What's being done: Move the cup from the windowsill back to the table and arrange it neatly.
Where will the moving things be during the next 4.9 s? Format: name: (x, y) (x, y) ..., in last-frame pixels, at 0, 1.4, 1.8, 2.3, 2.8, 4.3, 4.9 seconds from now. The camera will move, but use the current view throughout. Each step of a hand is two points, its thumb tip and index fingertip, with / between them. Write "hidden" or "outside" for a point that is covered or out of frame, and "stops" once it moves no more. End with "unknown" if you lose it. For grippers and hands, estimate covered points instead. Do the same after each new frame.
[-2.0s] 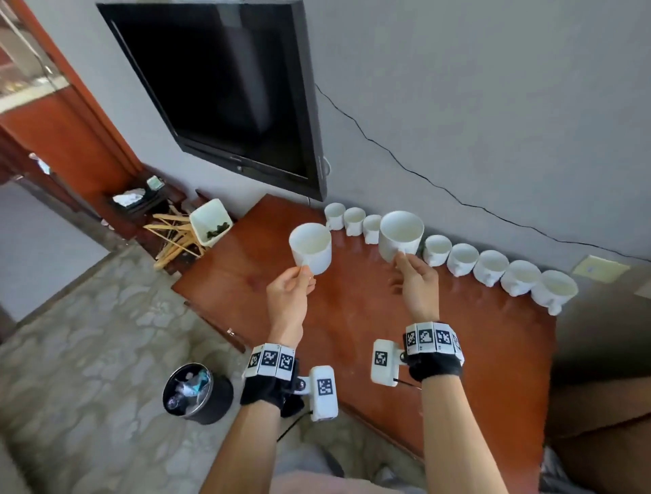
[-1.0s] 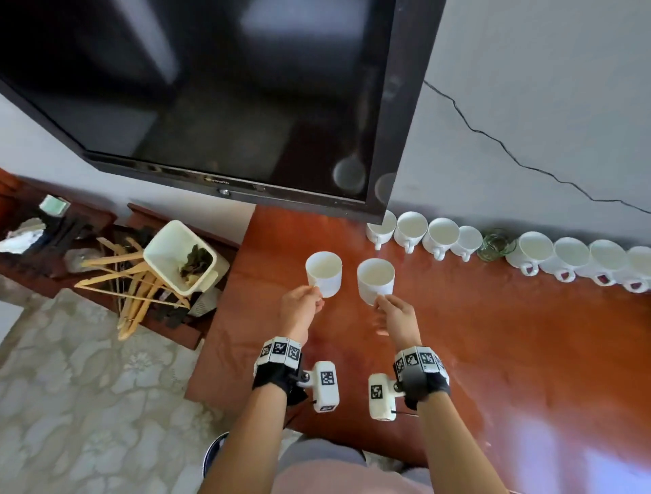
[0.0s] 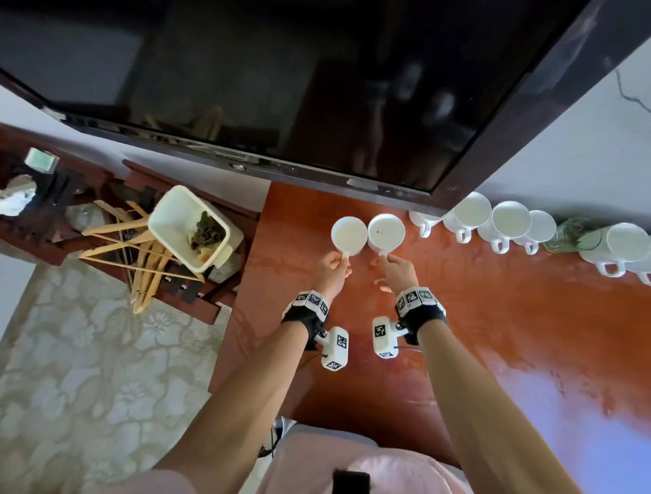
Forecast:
white mug: (349, 235) (359, 206) (362, 200) stops
white mug: (386, 232) (391, 212) (398, 208) stops
left hand: (345, 258)/(348, 264) (355, 212)/(357, 220) (359, 233)/(348, 228) (439, 304)/(437, 266) outside unknown
right hand: (381, 256)/(372, 265) (390, 219)/(380, 224) (392, 240)/(394, 235) (493, 319)/(483, 310) outside unknown

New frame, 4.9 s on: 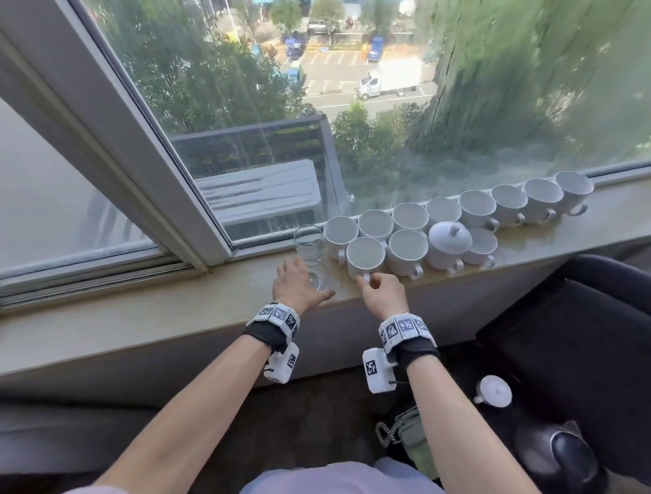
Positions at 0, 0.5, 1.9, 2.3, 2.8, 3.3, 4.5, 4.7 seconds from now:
wide clear glass cup: (314, 278) (311, 291) outside hidden hidden hidden hidden hidden
white mug: (365, 258) (367, 262) outside hidden hidden hidden hidden hidden
left hand: (334, 291)/(299, 261) (333, 303)/(291, 275) unknown
right hand: (359, 277)/(363, 295) (366, 279)/(356, 295) outside unknown

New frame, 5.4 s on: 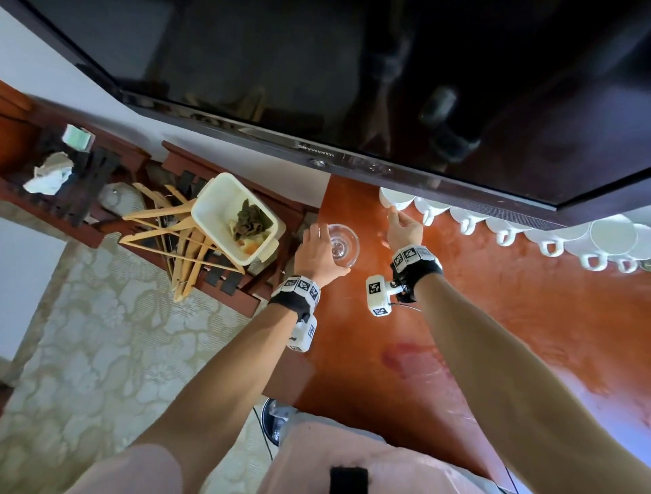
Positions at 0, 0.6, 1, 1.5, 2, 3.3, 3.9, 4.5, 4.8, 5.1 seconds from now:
wide clear glass cup: (341, 245) (352, 197) (353, 195) (355, 189) stops
left hand: (351, 270)/(326, 228) (359, 210)/(326, 199) (338, 204)/(340, 212) (338, 193)/(342, 201) (340, 194)/(342, 203) outside outside unknown
right hand: (392, 207)/(385, 210) (394, 214)/(395, 214) (391, 213)/(396, 211) (389, 211)/(392, 209) (392, 209)/(395, 208) outside outside unknown

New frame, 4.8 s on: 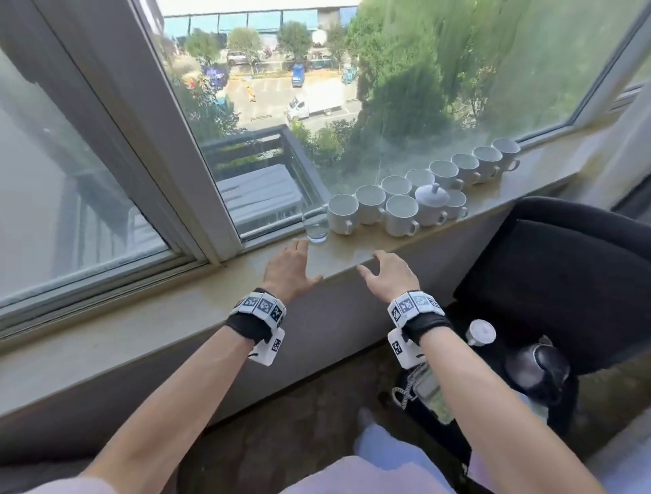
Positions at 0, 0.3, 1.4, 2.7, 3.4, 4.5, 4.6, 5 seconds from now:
small clear drinking glass: (316, 226) (316, 226) (315, 222) outside hidden hidden hidden hidden
white mug: (343, 213) (343, 213) (345, 208) outside hidden hidden hidden hidden
left hand: (323, 273)/(306, 238) (337, 234)/(318, 195) (332, 230)/(307, 216) outside unknown
right hand: (359, 263)/(374, 254) (353, 221)/(362, 219) (345, 220)/(346, 233) outside unknown

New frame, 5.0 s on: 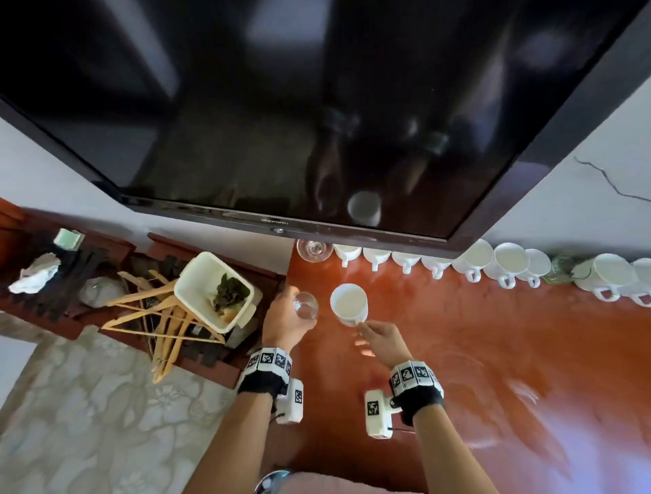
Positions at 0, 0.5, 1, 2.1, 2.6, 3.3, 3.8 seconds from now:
small clear drinking glass: (304, 307) (302, 285) (309, 271) (328, 265) (350, 305) (430, 451) hidden
white mug: (349, 304) (348, 290) (355, 277) (358, 272) (355, 277) (355, 277) hidden
left hand: (317, 320)/(301, 297) (308, 304)/(303, 275) (312, 289)/(310, 259) (324, 283)/(328, 248) (347, 299)/(348, 259) outside unknown
right hand: (358, 325)/(351, 333) (347, 313)/(340, 319) (355, 297)/(347, 305) (357, 291)/(351, 297) (377, 304)/(380, 299) outside unknown

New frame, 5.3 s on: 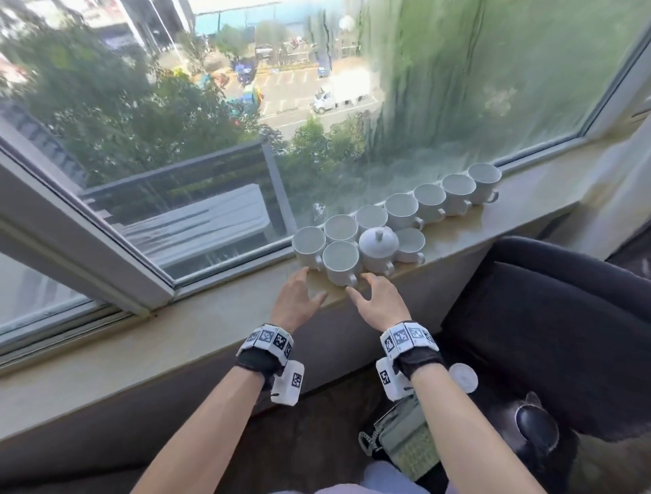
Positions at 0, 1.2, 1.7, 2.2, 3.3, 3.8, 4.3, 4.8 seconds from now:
white mug: (309, 247) (303, 260) (238, 294) outside hidden hidden hidden hidden
white mug: (341, 262) (336, 270) (283, 281) (62, 412) hidden hidden hidden hidden
left hand: (327, 292)/(306, 270) (304, 280)/(312, 289) (226, 321)/(239, 324) outside unknown
right hand: (349, 288)/(362, 277) (337, 286)/(337, 302) (273, 308)/(270, 323) (15, 490)/outside unknown

